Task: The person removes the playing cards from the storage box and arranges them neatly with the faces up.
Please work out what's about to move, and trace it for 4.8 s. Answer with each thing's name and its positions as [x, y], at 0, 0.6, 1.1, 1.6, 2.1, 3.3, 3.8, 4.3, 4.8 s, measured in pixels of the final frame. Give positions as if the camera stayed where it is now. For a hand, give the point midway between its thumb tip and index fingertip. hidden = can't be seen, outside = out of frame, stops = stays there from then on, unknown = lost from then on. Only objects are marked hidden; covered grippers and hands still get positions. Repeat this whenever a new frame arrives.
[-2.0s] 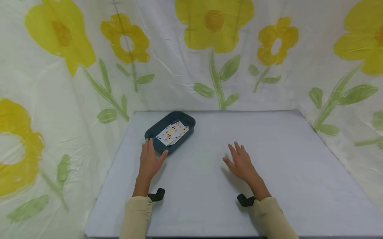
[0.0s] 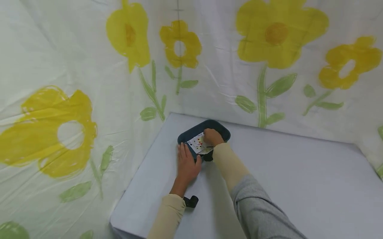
red diamond playing card: [199, 141] [202, 141] [200, 139] [200, 143] [208, 131] [241, 148] stops
right hand: [202, 136] [204, 142] [203, 143] [201, 138] [208, 128] [246, 144] [246, 142] [220, 129] [196, 140]

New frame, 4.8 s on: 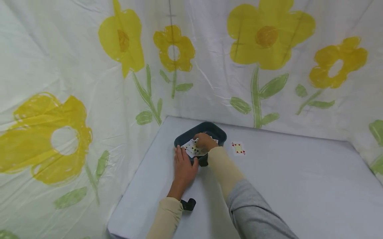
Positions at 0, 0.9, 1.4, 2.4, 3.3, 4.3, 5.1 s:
black-suit playing card: [194, 149] [199, 148] [202, 136] [252, 146] [259, 151] stops
right hand: [193, 142] [199, 144] [203, 133] [257, 142] [265, 149] [219, 131] [198, 151]

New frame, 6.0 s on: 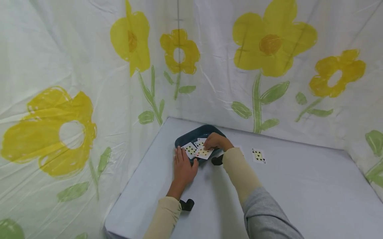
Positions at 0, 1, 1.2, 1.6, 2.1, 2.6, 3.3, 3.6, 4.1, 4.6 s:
red-suit playing card: [203, 152] [256, 152] [261, 154] [274, 158] [276, 158] [275, 158] [272, 155] [278, 160] stops
right hand: [202, 148] [258, 150] [265, 154] [279, 160] [283, 162] [284, 160] [275, 156] [261, 144] [225, 130] [209, 140]

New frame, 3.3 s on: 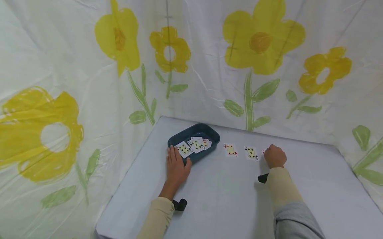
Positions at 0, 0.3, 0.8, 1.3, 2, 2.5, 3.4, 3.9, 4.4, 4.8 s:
black-suit playing card: [196, 145] [196, 145] [196, 145] [196, 145] [194, 146] [195, 146] [208, 128] [248, 138] [287, 157] [286, 158]
right hand: [267, 153] [253, 141] [218, 129] [202, 139] [196, 149] [197, 149] [212, 130] [251, 142] [293, 161] [293, 167]

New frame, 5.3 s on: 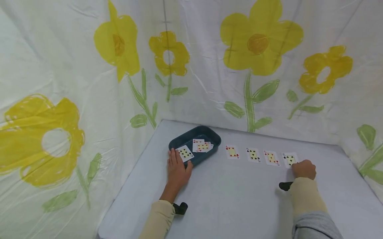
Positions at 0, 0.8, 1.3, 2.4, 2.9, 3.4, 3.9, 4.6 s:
red-suit playing card: [203, 147] [203, 147] [203, 147] [201, 147] [201, 148] [201, 147] [199, 138] [214, 131]
right hand: [298, 168] [279, 152] [235, 129] [202, 148] [203, 148] [203, 147] [200, 144] [212, 135]

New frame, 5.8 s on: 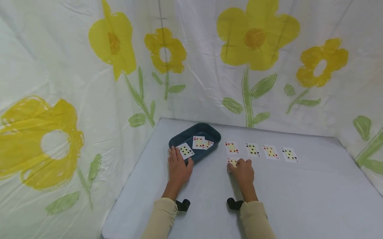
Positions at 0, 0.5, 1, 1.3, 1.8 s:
right hand: [232, 166] [238, 166] [239, 164] [230, 154] [203, 134]

